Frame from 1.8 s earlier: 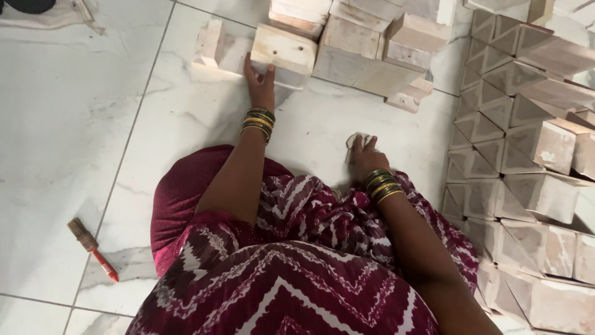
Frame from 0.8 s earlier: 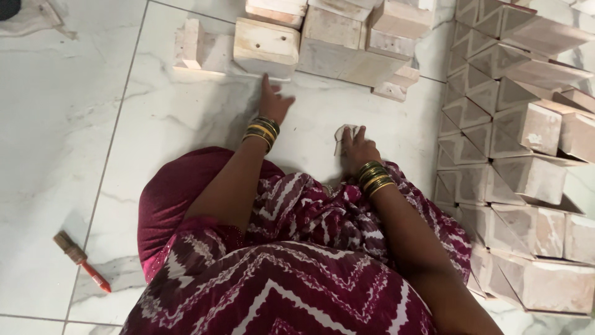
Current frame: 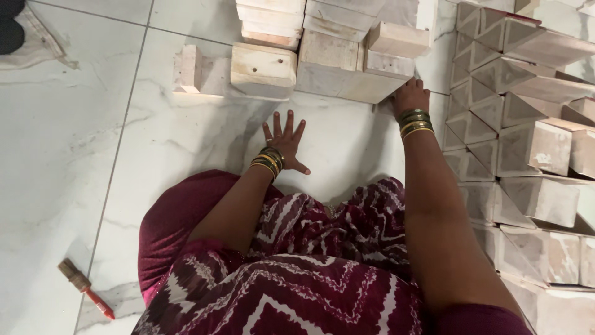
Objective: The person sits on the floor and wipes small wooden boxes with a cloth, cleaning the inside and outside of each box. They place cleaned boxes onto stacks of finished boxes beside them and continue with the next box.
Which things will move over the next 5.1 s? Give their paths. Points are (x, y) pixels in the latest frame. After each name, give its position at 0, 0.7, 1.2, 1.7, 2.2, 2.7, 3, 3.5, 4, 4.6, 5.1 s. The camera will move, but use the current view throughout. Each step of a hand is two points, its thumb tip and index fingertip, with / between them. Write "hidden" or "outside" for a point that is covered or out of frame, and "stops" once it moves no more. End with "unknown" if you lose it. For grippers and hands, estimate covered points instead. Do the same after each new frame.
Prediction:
off-white wiping cloth: (362, 147) (334, 157) (376, 178) (393, 180) (400, 107) (401, 129) (406, 150) (389, 146) (404, 150) (367, 142) (394, 143)
wooden box holder with white block: (390, 99) (372, 135) (359, 141) (355, 139) (355, 141) (351, 150) (346, 154) (344, 155) (346, 153) (343, 146) (345, 141)
left hand: (311, 178)/(306, 115) (312, 171)/(309, 112) (339, 204)/(338, 175) (317, 171)/(310, 149) (332, 187)/(309, 142) (330, 180)/(298, 135) (323, 169)/(297, 129) (322, 167)/(295, 125) (317, 171)/(301, 129) (319, 152)/(282, 124) (318, 144)/(291, 136)
right hand: (384, 96)/(394, 79) (331, 162)/(338, 147) (387, 162)/(382, 159) (396, 164)/(415, 153) (385, 111)/(401, 83) (399, 116)/(407, 118) (403, 142)/(410, 134) (385, 149)/(388, 129) (408, 148)/(414, 135) (361, 167)/(364, 136) (395, 158)/(402, 137)

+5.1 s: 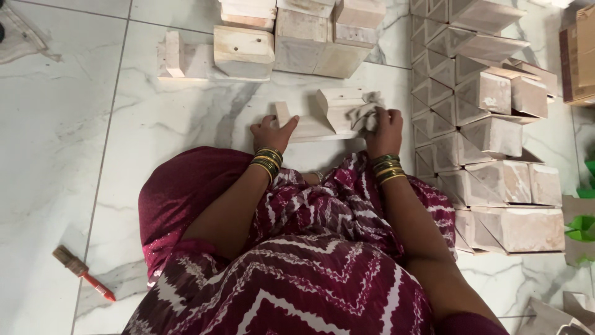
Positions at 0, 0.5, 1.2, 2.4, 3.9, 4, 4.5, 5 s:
off-white wiping cloth: (366, 113) (322, 120) (305, 125) (311, 129) (305, 121) (294, 116) (280, 103) (344, 162)
wooden box holder with white block: (323, 116) (326, 116) (327, 116) (331, 116) (334, 117) (339, 117) (334, 126) (335, 128)
left hand: (299, 119)/(273, 117) (298, 120)/(272, 116) (302, 119)/(262, 113) (307, 123)/(272, 112) (289, 106)/(276, 108) (277, 103)/(275, 104) (258, 104)/(278, 104) (300, 113)/(267, 119)
right hand: (369, 126)/(373, 106) (329, 137)/(321, 128) (305, 142)/(301, 126) (323, 147)/(319, 129) (308, 131)/(305, 113) (303, 115)/(298, 95) (274, 131)/(276, 120) (350, 160)/(353, 156)

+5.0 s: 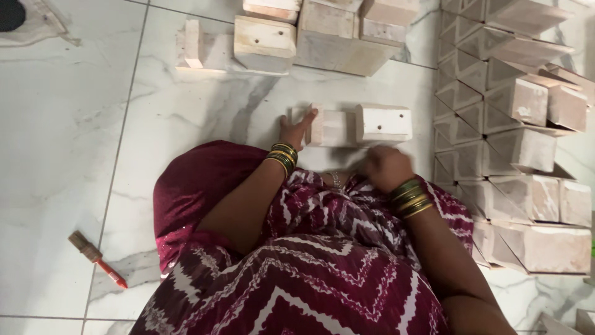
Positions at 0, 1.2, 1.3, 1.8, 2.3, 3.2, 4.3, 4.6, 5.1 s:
off-white wiping cloth: (361, 163) (398, 105) (421, 119) (320, 102) (415, 97) hidden (409, 138) stops
wooden box holder with white block: (353, 127) (348, 122) (352, 121) (357, 122) (349, 114) (336, 113) (341, 127) (372, 87) (427, 65)
left hand: (319, 109)/(283, 114) (325, 131)/(304, 90) (326, 131)/(304, 91) (313, 121)/(310, 92) (322, 121)/(287, 90) (314, 109)/(266, 94) (303, 92)/(280, 70) (305, 86)/(290, 53) (330, 129)/(322, 111)
right hand: (367, 162)/(370, 157) (406, 120)/(408, 100) (420, 117)/(424, 98) (296, 128)/(285, 101) (427, 108)/(428, 79) (375, 140)/(376, 96) (356, 154)/(375, 108) (374, 136)/(417, 98) (416, 93)/(471, 76)

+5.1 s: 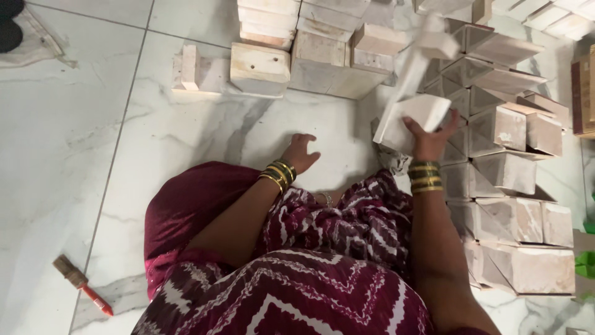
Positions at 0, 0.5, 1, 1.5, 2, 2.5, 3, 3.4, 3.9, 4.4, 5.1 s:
off-white wiping cloth: (398, 163) (398, 163) (398, 163) (378, 135) (264, 84) (261, 97) (266, 122) (238, 93) (311, 135) (323, 131) (319, 133)
wooden box holder with white block: (414, 93) (397, 72) (395, 70) (395, 75) stops
wooden box holder with yellow-stained block: (232, 70) (232, 70) (232, 70) (232, 70) (231, 71) (228, 73) (232, 100) (232, 98) (286, 133) (290, 129) (295, 135)
left hand: (322, 150)/(314, 132) (318, 158)/(315, 145) (318, 166)/(315, 156) (318, 162)/(316, 151) (323, 163)/(319, 151) (333, 168)/(332, 155) (336, 177)/(335, 160) (339, 184)/(342, 168) (342, 208)/(350, 196) (320, 131)/(321, 128) (272, 102)/(247, 102)
right hand: (404, 117)/(455, 103) (381, 75)/(419, 64) (385, 73)/(406, 54) (370, 159)/(379, 133) (282, 97)/(279, 78) (281, 101)/(267, 74) (277, 118)/(269, 110) (254, 142)/(239, 96) (317, 175)/(316, 140) (310, 170)/(320, 137) (322, 156)/(328, 132)

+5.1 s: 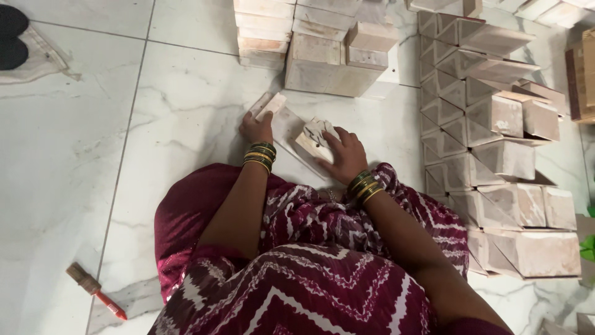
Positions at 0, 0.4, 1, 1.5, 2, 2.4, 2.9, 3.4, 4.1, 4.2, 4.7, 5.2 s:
off-white wiping cloth: (319, 131) (385, 149) (374, 149) stops
wooden box holder with yellow-stained block: (296, 135) (299, 134) (303, 143) (443, 85) (415, 50) (409, 37) (407, 39) (407, 36) (404, 48) (405, 47) (407, 31) (408, 30)
left hand: (271, 104)/(247, 106) (276, 111)/(253, 105) (240, 99)/(241, 102) (304, 141)/(288, 122) (302, 174)/(296, 135) (303, 176)/(295, 136) (306, 173)/(296, 134) (308, 172)/(296, 133) (308, 170)/(296, 134) stops
right hand: (323, 154)/(328, 130) (340, 154)/(355, 126) (321, 175)/(346, 125) (446, 134)/(515, 95) (410, 52)/(467, 26) (394, 41)/(448, 16) (397, 43)/(424, 20) (393, 39)/(425, 16) (417, 49)/(410, 67) (417, 48)/(410, 65) (413, 29)/(406, 53) (373, 84)/(393, 75)

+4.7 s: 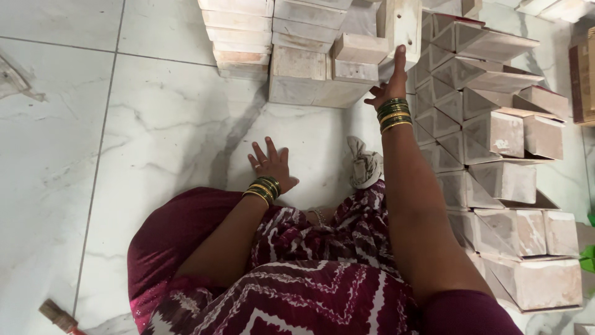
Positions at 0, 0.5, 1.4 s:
off-white wiping cloth: (364, 165) (364, 165) (359, 142)
right hand: (405, 36)/(399, 58) (364, 94)/(386, 81) (348, 169)/(340, 150)

